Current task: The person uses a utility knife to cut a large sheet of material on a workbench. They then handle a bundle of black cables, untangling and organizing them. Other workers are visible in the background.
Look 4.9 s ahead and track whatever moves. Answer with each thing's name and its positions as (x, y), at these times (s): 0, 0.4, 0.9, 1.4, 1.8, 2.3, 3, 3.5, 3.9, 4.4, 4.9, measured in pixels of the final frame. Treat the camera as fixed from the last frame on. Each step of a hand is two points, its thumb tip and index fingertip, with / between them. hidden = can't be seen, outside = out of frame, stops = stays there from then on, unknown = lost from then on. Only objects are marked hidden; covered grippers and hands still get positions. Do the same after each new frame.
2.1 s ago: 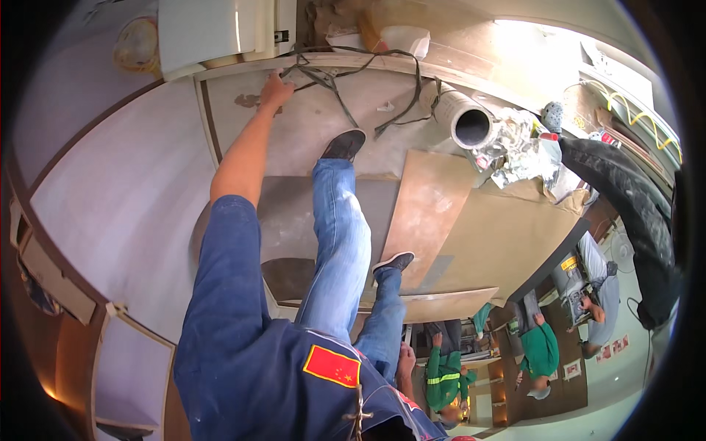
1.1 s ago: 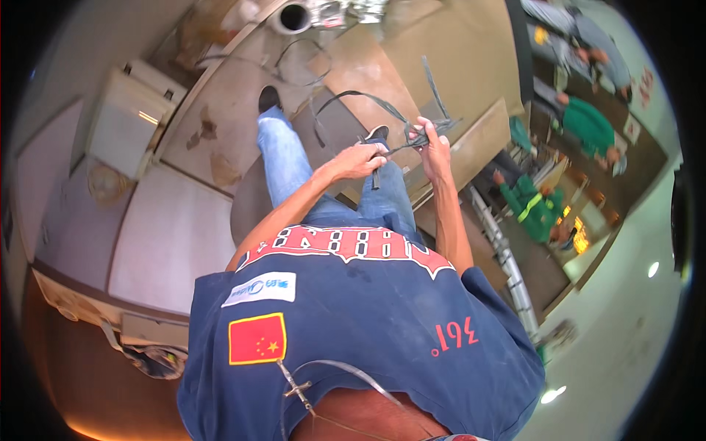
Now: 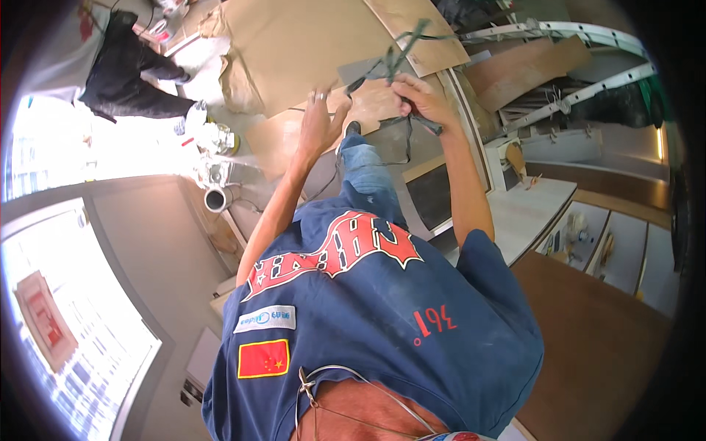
dark green knotted strap bundle: (392, 71) (375, 60) (330, 47) (280, 46) (298, 79) (229, 57) (199, 73) (230, 50) (200, 68) (196, 82) (199, 81)
left hand: (348, 102)/(336, 83) (330, 38)/(326, 38) (258, 37)/(258, 34) (158, 65)/(158, 64) (204, 73)/(187, 52) (221, 64)/(236, 60) (186, 65)/(205, 55) (217, 52)/(226, 44) (209, 67)/(220, 63) (187, 82)/(206, 80) (185, 79)/(206, 74)
right hand: (397, 83)/(387, 87) (423, 92)/(392, 95) (439, 74)/(429, 71) (466, 83)/(468, 83) (377, 38)/(377, 21) outside outside (225, 18)/(221, 16) (226, 60)/(219, 55) (200, 105)/(203, 100) (208, 108)/(209, 100)

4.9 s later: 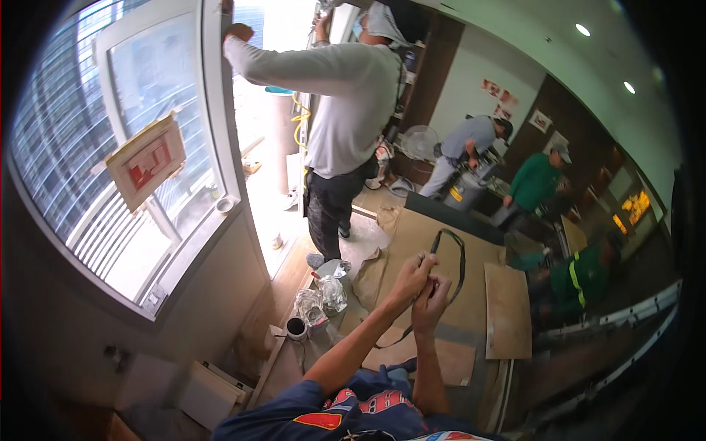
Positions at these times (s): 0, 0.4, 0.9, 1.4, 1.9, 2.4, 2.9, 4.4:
dark green knotted strap bundle: (436, 265) (443, 274) (456, 246) (450, 250) (489, 231) (465, 265) (444, 291) (448, 249)
left hand: (431, 257)/(433, 264) (440, 270)/(441, 271) (454, 249)/(455, 246) (451, 247)/(455, 247) (467, 238)/(463, 232) (461, 268)/(459, 258) (439, 284)/(440, 285) (450, 239)/(451, 224)
right hand: (427, 279)/(427, 276) (452, 267)/(451, 267) (470, 234)/(467, 236) (467, 231)/(463, 230) (504, 237)/(508, 240) (474, 266)/(477, 264) (454, 281)/(455, 278) (454, 249)/(464, 238)

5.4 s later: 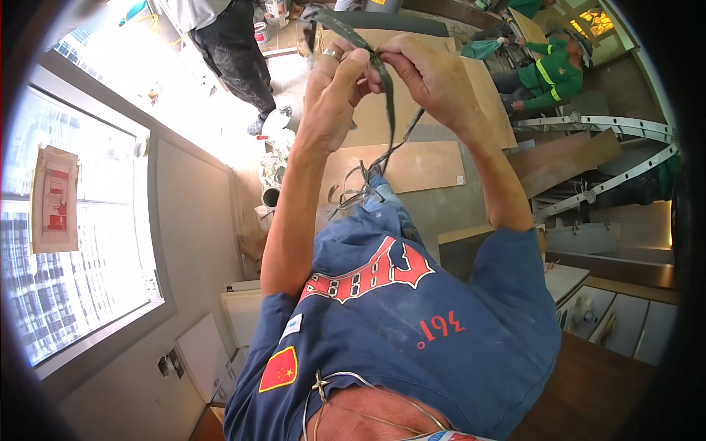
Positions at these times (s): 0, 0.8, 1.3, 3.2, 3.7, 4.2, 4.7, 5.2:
dark green knotted strap bundle: (383, 79) (386, 91) (374, 112) (560, 160) (557, 128) (559, 147) (558, 167) (547, 153)
left hand: (362, 49)/(371, 56) (361, 66)/(374, 73) (385, 91)/(382, 103) (563, 165)/(563, 157) (549, 120)/(541, 128) (551, 140)/(544, 145) (554, 160)/(547, 162) (544, 153)/(535, 156)
right hand: (384, 58)/(385, 50) (390, 68)/(390, 65) (390, 99)/(394, 95) unknown

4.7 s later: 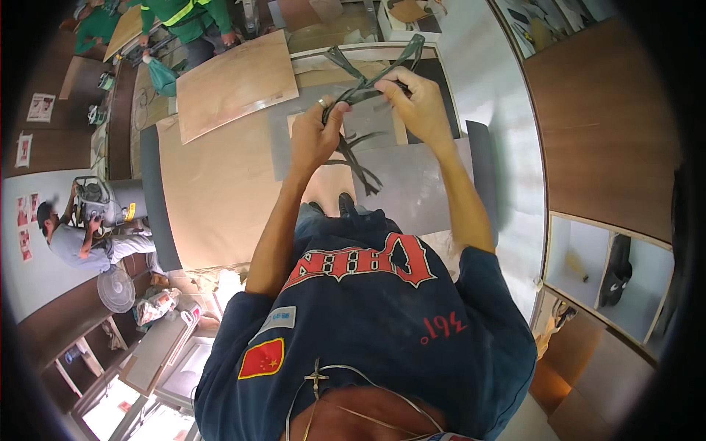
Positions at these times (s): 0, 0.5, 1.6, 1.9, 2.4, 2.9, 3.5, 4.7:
dark green knotted strap bundle: (357, 97) (330, 113) (291, 91) (290, 92) (279, 95) (291, 105) (298, 154) (280, 123)
left hand: (344, 105)/(346, 112) (329, 115)/(335, 129) (288, 83)/(291, 80) (290, 85)/(293, 82) (283, 80)/(290, 83) (295, 91)/(301, 92) (304, 109)/(311, 113) (279, 120)/(277, 119)
right hand: (381, 84)/(381, 85) (348, 72)/(343, 75) (304, 63)/(305, 59) (300, 45)/(306, 43) (295, 77)/(296, 67) (305, 87)/(308, 84) (312, 111)/(314, 107) (290, 123)/(289, 115)

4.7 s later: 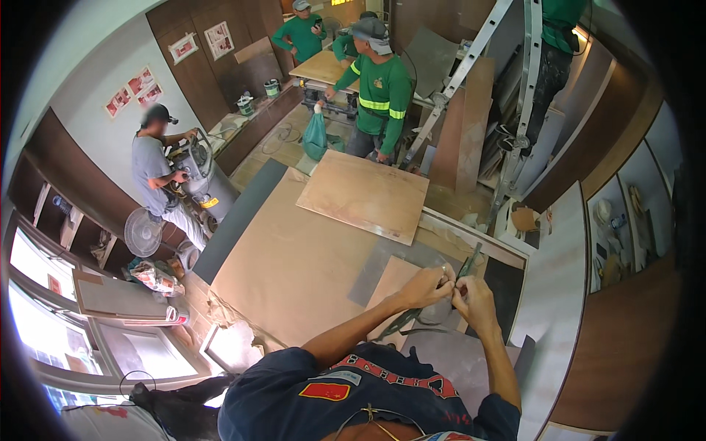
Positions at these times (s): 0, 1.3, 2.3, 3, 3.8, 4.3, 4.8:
dark green knotted strap bundle: (450, 287) (443, 282) (429, 302) (436, 300) (435, 313) (427, 314) (447, 304)
left hand: (452, 285)/(448, 282) (444, 269)/(442, 270) (445, 287)/(445, 282) (445, 289)/(442, 286) (447, 298)/(442, 296) (444, 293)/(440, 292) (450, 292)/(452, 294)
right hand: (456, 291)/(461, 287) (455, 280)/(454, 274) (453, 292)/(453, 286) (451, 297)/(456, 291) (454, 305)/(460, 302) (449, 304)/(457, 306) (482, 286)/(476, 286)

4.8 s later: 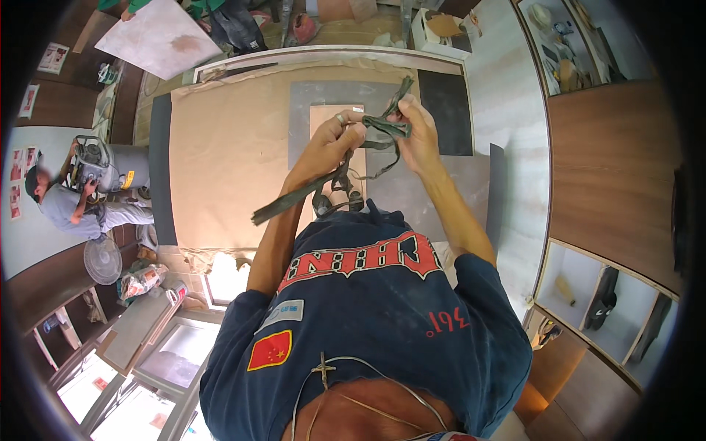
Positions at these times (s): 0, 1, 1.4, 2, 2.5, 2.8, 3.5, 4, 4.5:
dark green knotted strap bundle: (364, 141) (368, 123) (368, 114) (385, 106) (368, 112) (344, 113) (336, 118) (324, 105) (347, 91)
left hand: (360, 126)/(366, 126) (363, 112)/(366, 108) (362, 101)/(356, 86) (373, 119)/(375, 109) (356, 115)/(358, 118) (339, 112)/(341, 114) (325, 117)/(331, 113) (319, 98)/(329, 106) (352, 90)/(346, 92)
right hand: (402, 104)/(395, 106) (397, 107)/(394, 96) (380, 126)/(386, 118) (404, 85)/(408, 86) (390, 74)/(388, 87) (358, 114)/(360, 97) (344, 99)/(342, 100) (338, 85)/(339, 78) (358, 88)/(357, 83)

